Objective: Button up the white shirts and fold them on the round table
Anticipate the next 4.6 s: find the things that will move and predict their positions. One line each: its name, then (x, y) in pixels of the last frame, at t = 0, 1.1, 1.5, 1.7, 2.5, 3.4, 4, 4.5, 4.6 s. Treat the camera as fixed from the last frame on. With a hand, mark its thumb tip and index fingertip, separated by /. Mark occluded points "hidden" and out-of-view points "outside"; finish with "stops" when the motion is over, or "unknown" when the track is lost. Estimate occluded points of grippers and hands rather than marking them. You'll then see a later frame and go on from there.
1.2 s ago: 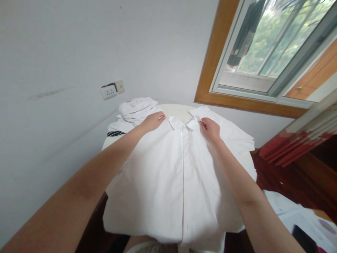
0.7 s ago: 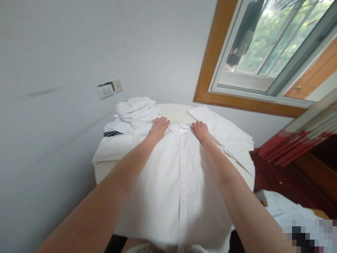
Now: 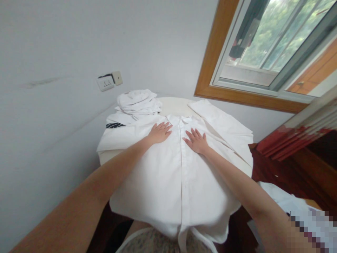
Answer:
left hand: (170, 132)/(172, 127) (175, 139)/(176, 132) (176, 139)/(179, 135) (177, 140)/(179, 136) (180, 140)/(178, 138) stops
right hand: (184, 140)/(186, 132) (187, 137)/(187, 134) (179, 143)/(184, 138) (181, 143)/(184, 139) (188, 141)/(186, 139) (182, 139)/(186, 138) (183, 144)/(185, 136) (187, 138)/(184, 139) (186, 138)/(182, 138)

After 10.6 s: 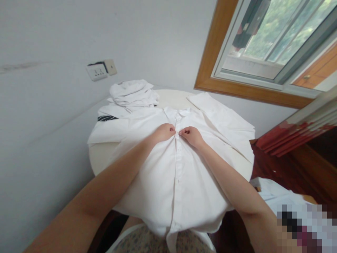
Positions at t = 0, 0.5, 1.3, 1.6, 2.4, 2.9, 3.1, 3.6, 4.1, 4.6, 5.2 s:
left hand: (173, 132)/(173, 135) (174, 132)/(173, 136) (175, 130)/(175, 133) (176, 133)/(175, 134) (171, 124)/(171, 119) (174, 129)/(172, 122) (175, 132)/(173, 124) (170, 127)/(169, 123) (173, 136)/(176, 136) (176, 144)/(177, 145) (181, 144)/(177, 144)

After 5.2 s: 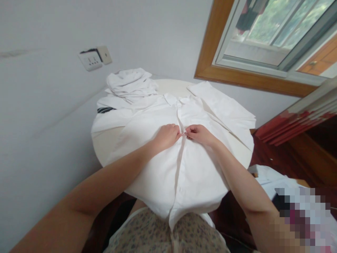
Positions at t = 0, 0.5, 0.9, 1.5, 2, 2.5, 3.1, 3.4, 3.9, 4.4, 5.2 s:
right hand: (186, 135)/(186, 137) (185, 133)/(184, 135) (184, 134)/(184, 136) (184, 135)/(184, 138) (183, 134)/(181, 135) (183, 134)/(180, 134) (181, 134)/(179, 134) (182, 134)/(179, 134) (183, 134)/(180, 135) (182, 134)/(181, 136) (181, 136)/(182, 139)

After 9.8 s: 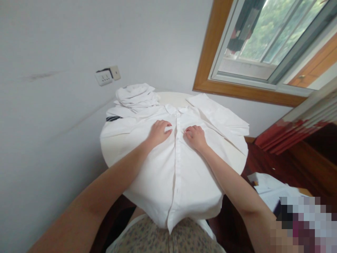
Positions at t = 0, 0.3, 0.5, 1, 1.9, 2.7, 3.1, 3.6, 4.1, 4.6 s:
left hand: (171, 131)/(171, 127) (170, 130)/(170, 124) (170, 125)/(170, 119) (171, 119)/(169, 114) (176, 171)/(186, 162) (157, 159)/(157, 146) (174, 178)/(178, 164) (164, 184)/(165, 168) (172, 148)/(174, 141) (174, 150)/(177, 146)
right hand: (185, 133)/(186, 133) (187, 133)/(190, 126) (186, 128)/(189, 123) (185, 121)/(188, 117) (187, 122)/(186, 120) (207, 152)/(207, 143) (180, 176)/(183, 159) (205, 179)/(204, 168) (174, 157)/(178, 146) (184, 155)/(183, 151)

